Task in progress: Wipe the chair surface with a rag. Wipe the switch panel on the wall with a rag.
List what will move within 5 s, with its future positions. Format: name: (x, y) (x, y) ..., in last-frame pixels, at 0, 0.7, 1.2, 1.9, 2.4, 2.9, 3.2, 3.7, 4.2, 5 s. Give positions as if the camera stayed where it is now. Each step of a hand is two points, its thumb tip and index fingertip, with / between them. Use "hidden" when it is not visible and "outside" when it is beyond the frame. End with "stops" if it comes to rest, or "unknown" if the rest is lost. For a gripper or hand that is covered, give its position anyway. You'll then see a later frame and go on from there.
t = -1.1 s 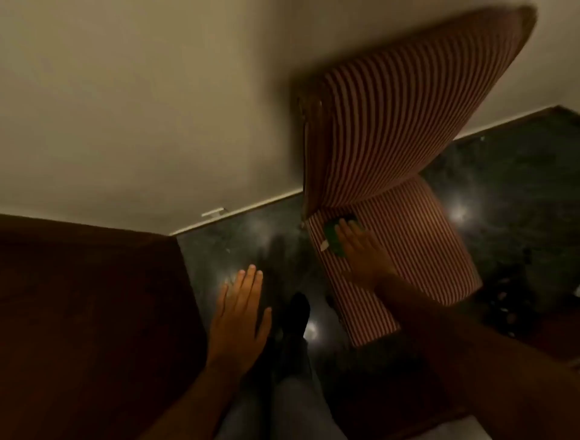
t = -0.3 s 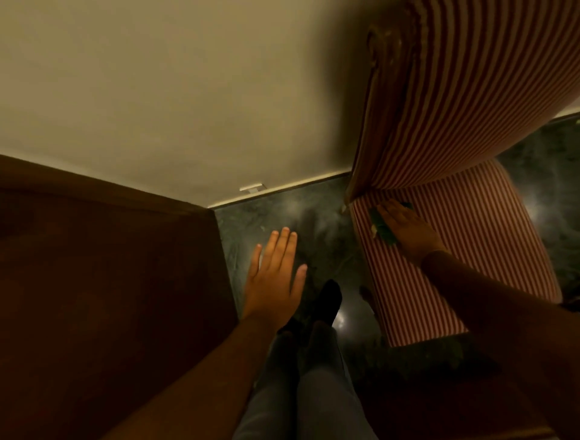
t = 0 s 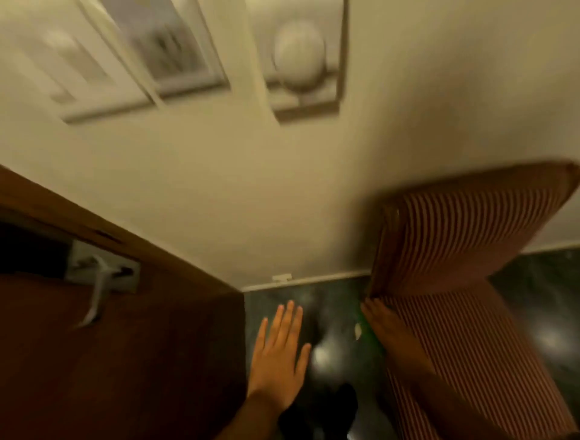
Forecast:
green rag: (370, 327) (227, 130) (220, 121) (229, 114) (234, 122) (216, 110) (182, 120) (190, 132) (188, 135) (205, 134)
left hand: (304, 347)/(293, 317) outside outside outside outside outside outside outside outside outside
right hand: (375, 335)/(362, 294) (212, 144)/(185, 71) (201, 133)/(188, 79) (201, 117)/(214, 74) (204, 121)/(218, 83) (181, 110)/(201, 67) (152, 123)/(154, 77) (166, 136)/(157, 89) (162, 137)/(159, 94) (185, 134)/(175, 86)

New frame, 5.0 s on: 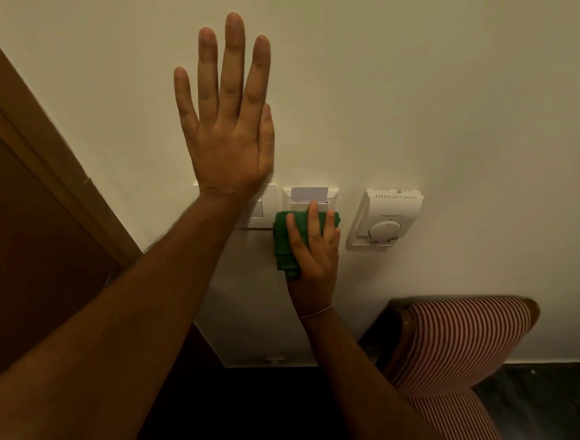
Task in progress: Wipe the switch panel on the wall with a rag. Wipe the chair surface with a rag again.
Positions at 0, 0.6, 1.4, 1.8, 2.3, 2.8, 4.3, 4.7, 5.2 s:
green rag: (302, 239) (297, 232) (297, 212) (297, 234) (328, 225) (294, 239) (386, 325) (411, 420) (408, 416)
left hand: (252, 99)/(233, 42) (256, 99)/(239, 44) (256, 100)/(239, 43) (257, 101)/(240, 44) (256, 97)/(238, 45) (256, 97)/(240, 42) (351, 312)/(341, 268) (350, 405)/(338, 367) (373, 430)/(366, 396)
right hand: (289, 237)/(299, 211) (281, 231)/(297, 204) (279, 215)/(295, 187) (283, 235)/(293, 209) (309, 226)/(329, 202) (276, 242)/(289, 217) (373, 341)/(371, 302) (409, 433)/(402, 399) (408, 426)/(401, 399)

